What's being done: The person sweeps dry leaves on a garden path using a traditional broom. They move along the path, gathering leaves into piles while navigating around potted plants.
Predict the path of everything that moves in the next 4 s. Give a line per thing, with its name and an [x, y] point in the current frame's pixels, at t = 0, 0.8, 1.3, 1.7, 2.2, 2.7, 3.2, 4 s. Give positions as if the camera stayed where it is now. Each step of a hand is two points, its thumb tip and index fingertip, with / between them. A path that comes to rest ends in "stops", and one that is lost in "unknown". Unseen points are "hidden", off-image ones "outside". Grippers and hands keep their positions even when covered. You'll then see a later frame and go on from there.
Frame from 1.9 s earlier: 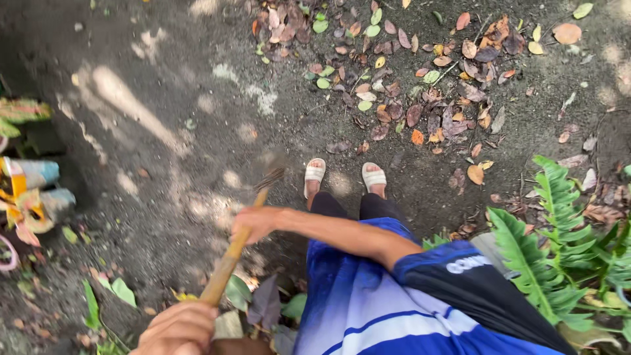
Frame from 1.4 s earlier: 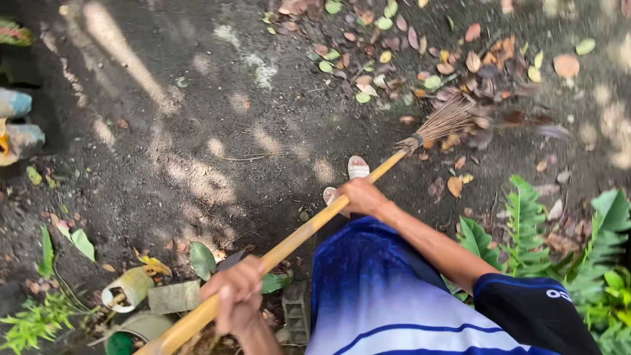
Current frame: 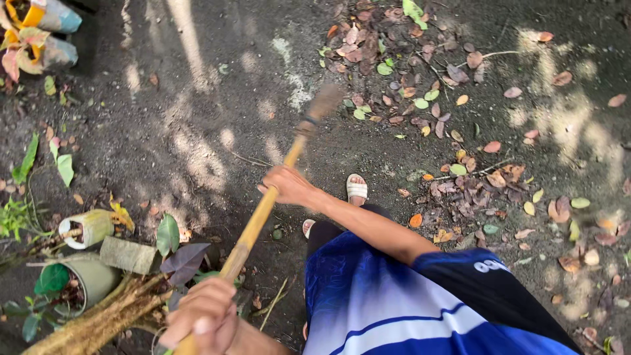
long-handled stick broom: [257, 221] [304, 195] [236, 162] [278, 104] [175, 57] [279, 39] outside outside
left hand: [205, 314]/[212, 323] [231, 221]/[236, 238] [222, 179]/[232, 195] [221, 78]/[223, 99] [106, 35]/[123, 62] outside/[229, 13] outside outside
right hand: [261, 192]/[275, 191] [335, 185]/[335, 178] [233, 144]/[241, 139] [326, 105]/[329, 103] [199, 75]/[202, 69] [327, 55]/[327, 50] outside outside

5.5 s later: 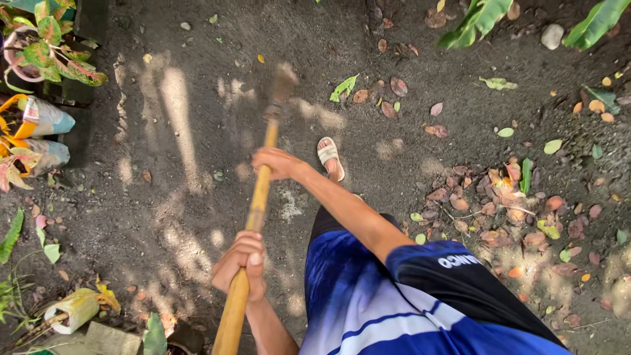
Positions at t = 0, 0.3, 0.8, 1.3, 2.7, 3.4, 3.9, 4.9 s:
long-handled stick broom: [258, 202] [311, 175] [197, 104] [196, 96] outside outside outside outside
left hand: [254, 250]/[261, 259] [278, 178]/[272, 193] [134, 143]/[147, 161] [142, 88]/[149, 106] outside outside outside outside
right hand: [261, 178]/[258, 168] [339, 167]/[341, 162] [208, 100]/[218, 94] [216, 96]/[230, 95] outside outside outside outside

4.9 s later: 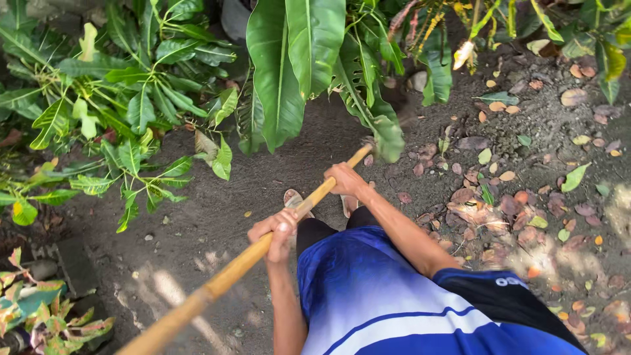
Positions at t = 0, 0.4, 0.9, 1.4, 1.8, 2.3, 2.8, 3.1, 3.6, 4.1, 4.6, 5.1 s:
long-handled stick broom: [307, 205] [293, 209] [354, 212] [290, 288] [404, 288] [430, 354] outside outside outside [511, 278] [532, 276] [544, 253]
left hand: [282, 229]/[282, 233] [260, 266]/[261, 274] [346, 218]/[341, 229] outside [433, 346]/[421, 353] outside outside outside outside [524, 311]/[521, 322] outside [617, 322]/[609, 317]
right hand: [331, 187]/[331, 183] [305, 192]/[306, 185] [384, 202]/[381, 196] [294, 254]/[295, 248] [392, 256]/[395, 251] [425, 307]/[422, 301] [412, 316]/[409, 310] [445, 320]/[441, 315] [381, 318]/[383, 313] [518, 253]/[512, 248] [466, 239]/[472, 237] [508, 223]/[509, 220]

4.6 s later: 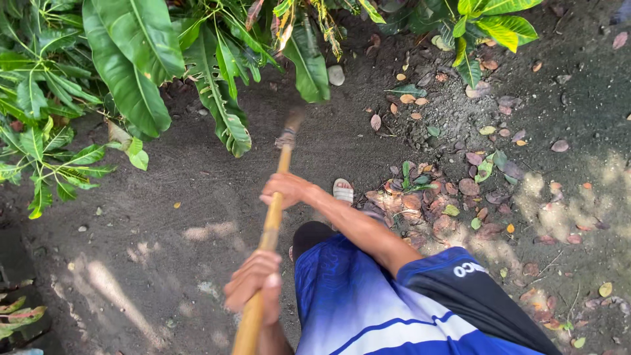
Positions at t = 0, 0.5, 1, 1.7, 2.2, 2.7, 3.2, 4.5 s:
long-handled stick broom: [272, 224] [296, 206] [238, 147] [305, 42] [362, 55] [398, 64] [372, 35] [435, 47]
left hand: [273, 274]/[273, 284] [246, 242]/[258, 242] [229, 156]/[234, 168] [317, 7]/[314, 27] [321, 1]/[314, 27] [413, 26]/[399, 45] [414, 7]/[398, 31] outside/[424, 18]
right hand: [264, 201]/[276, 200] [318, 189]/[321, 187] [241, 144]/[248, 141] [301, 54]/[307, 52] [370, 79]/[375, 80] [386, 82]/[385, 83] [355, 50]/[357, 52] [432, 67]/[438, 74]

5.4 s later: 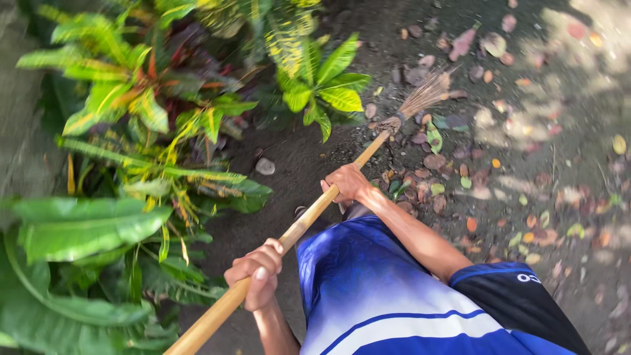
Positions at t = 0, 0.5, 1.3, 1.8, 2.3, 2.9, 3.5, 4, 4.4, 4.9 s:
long-handled stick broom: [309, 217] [335, 168] [346, 97] [315, 73] [337, 56] [351, 176] [377, 112] [364, 236] [415, 205] [387, 301]
left hand: [264, 274]/[265, 280] [305, 116]/[294, 127] [312, 105]/[298, 103] outside/[284, 10] outside [358, 183]/[343, 174] [314, 23]/[300, 28] [407, 238]/[380, 232] [398, 240]/[373, 234] [434, 328]/[419, 300]
right hand: [324, 184]/[336, 189] [351, 185]/[354, 191] [397, 82]/[392, 101] [328, 100]/[325, 109] [365, 67]/[372, 70] [354, 182]/[360, 184] [395, 124]/[390, 132] [356, 231]/[349, 239] [430, 176]/[426, 184] [373, 287]/[364, 290]

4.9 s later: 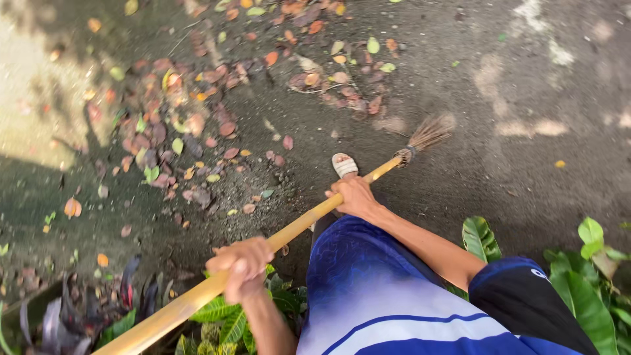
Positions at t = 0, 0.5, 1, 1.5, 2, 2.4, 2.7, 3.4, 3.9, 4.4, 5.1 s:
long-handled stick broom: [304, 222] [258, 193] [271, 176] [291, 148] [244, 143] [331, 64] [231, 44] outside outside outside outside
left hand: [240, 267]/[239, 278] [268, 238]/[272, 250] [196, 255]/[209, 268] [282, 166]/[289, 183] [178, 228]/[189, 243] [290, 31]/[289, 56] [184, 9]/[195, 35] outside outside outside outside
right hand: [328, 195]/[338, 197] [245, 164]/[251, 158] [295, 149]/[293, 143] [296, 127]/[299, 124] [262, 130]/[256, 118] [364, 73]/[368, 71] [253, 56]/[254, 47] [291, 22]/[291, 14] [209, 25]/[210, 18] outside outside

